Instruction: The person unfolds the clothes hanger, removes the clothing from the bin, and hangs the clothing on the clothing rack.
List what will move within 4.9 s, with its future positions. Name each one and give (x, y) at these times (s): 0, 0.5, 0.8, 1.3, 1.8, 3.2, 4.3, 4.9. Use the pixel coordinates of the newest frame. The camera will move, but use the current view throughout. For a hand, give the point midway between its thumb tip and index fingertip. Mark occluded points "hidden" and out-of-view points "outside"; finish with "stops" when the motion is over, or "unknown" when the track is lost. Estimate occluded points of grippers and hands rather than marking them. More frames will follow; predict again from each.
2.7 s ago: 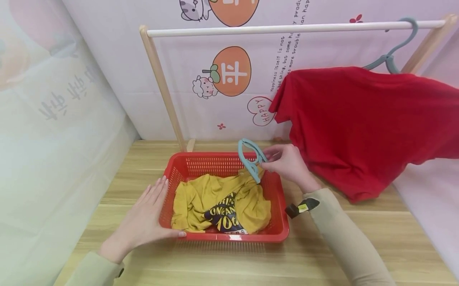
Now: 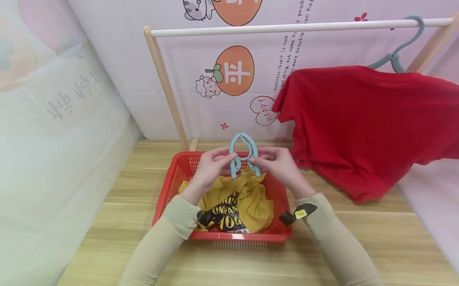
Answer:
teal folding clothes hanger: (244, 154) (243, 156) (244, 153) (245, 156) (245, 161) (245, 159) (246, 142) (248, 129)
left hand: (239, 151) (235, 150) (236, 152) (239, 151) (244, 153) (219, 145) stops
right hand: (256, 154) (258, 155) (259, 156) (257, 154) (256, 152) (277, 146) (285, 137) (288, 132)

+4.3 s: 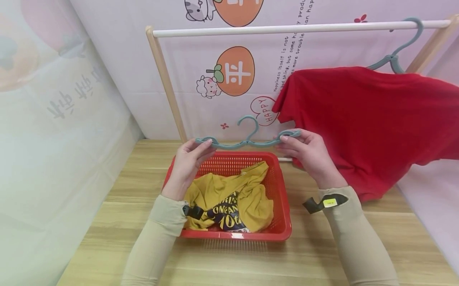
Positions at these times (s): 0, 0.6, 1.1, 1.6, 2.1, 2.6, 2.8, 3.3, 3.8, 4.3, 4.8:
teal folding clothes hanger: (247, 142) (249, 129) (246, 123) (244, 122) (237, 127) (239, 130) (239, 133) (239, 133) (238, 133) (237, 134) (232, 132)
left hand: (214, 142) (218, 143) (215, 142) (214, 139) (228, 140) (228, 142) (228, 143) (227, 143) (227, 143) (226, 143) (221, 141)
right hand: (285, 137) (288, 132) (283, 134) (280, 135) (274, 139) (273, 144) (270, 146) (269, 145) (271, 142) (278, 136) (293, 135)

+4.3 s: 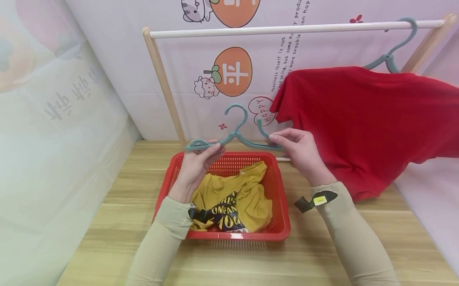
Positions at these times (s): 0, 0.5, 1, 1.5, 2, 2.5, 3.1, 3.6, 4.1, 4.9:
teal folding clothes hanger: (235, 134) (230, 132) (230, 132) (224, 126) (223, 121) (223, 120) (222, 124) (226, 125) (232, 124) (236, 127)
left hand: (223, 143) (218, 142) (217, 141) (215, 138) (216, 136) (214, 134) (213, 137) (216, 138) (211, 138) (207, 138)
right hand: (276, 136) (290, 135) (290, 143) (293, 134) (291, 131) (293, 134) (299, 125) (283, 141) (288, 140) (292, 143)

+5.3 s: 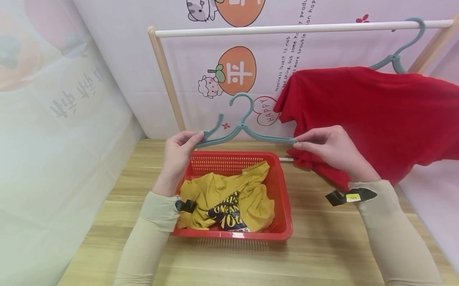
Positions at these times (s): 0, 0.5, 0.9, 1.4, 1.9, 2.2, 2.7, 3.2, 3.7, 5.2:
teal folding clothes hanger: (242, 126) (255, 115) (253, 123) (255, 122) (263, 110) (265, 107) (267, 112) (278, 120) (278, 125) (292, 128)
left hand: (207, 134) (194, 130) (187, 122) (185, 122) (183, 126) (185, 128) (185, 129) (197, 130) (205, 132) (219, 178)
right hand: (299, 143) (312, 137) (309, 142) (311, 141) (318, 136) (319, 133) (313, 132) (286, 117) (283, 120) (295, 124)

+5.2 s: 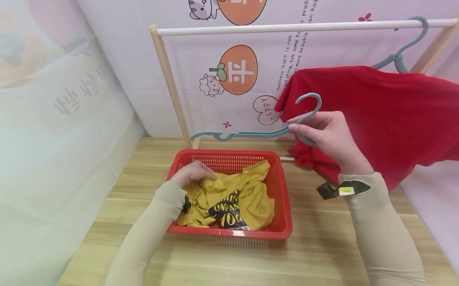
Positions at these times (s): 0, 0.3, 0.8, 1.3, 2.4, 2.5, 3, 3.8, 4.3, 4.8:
teal folding clothes hanger: (293, 127) (294, 127) (305, 128) (312, 132) (288, 135) (285, 135) (277, 137) (253, 145) (250, 144) (250, 137)
yellow printed T-shirt: (229, 200) (228, 198) (225, 190) (223, 187) (223, 188) (223, 188) (225, 189) stops
left hand: (220, 176) (220, 167) (213, 148) (207, 141) (218, 144) (220, 144) (226, 147) (242, 148) (249, 146) (245, 145)
right hand: (296, 123) (297, 123) (310, 124) (315, 127) (292, 130) (289, 131) (281, 133) (258, 141) (257, 138) (261, 130)

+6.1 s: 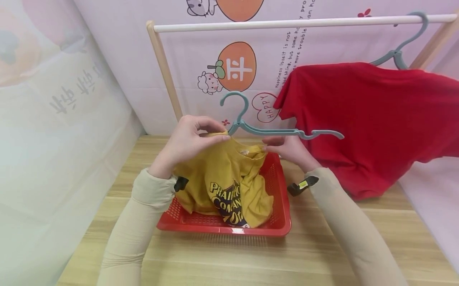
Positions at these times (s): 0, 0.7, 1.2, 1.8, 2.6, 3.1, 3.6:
teal folding clothes hanger: (238, 123) (230, 120) (232, 126) (223, 130) (225, 130) (229, 129) (231, 129)
left hand: (232, 135) (226, 133) (227, 138) (219, 142) (220, 141) (223, 140) (224, 140)
right hand: (268, 143) (279, 149) (300, 144) (311, 139) (307, 134) (300, 132) (283, 131)

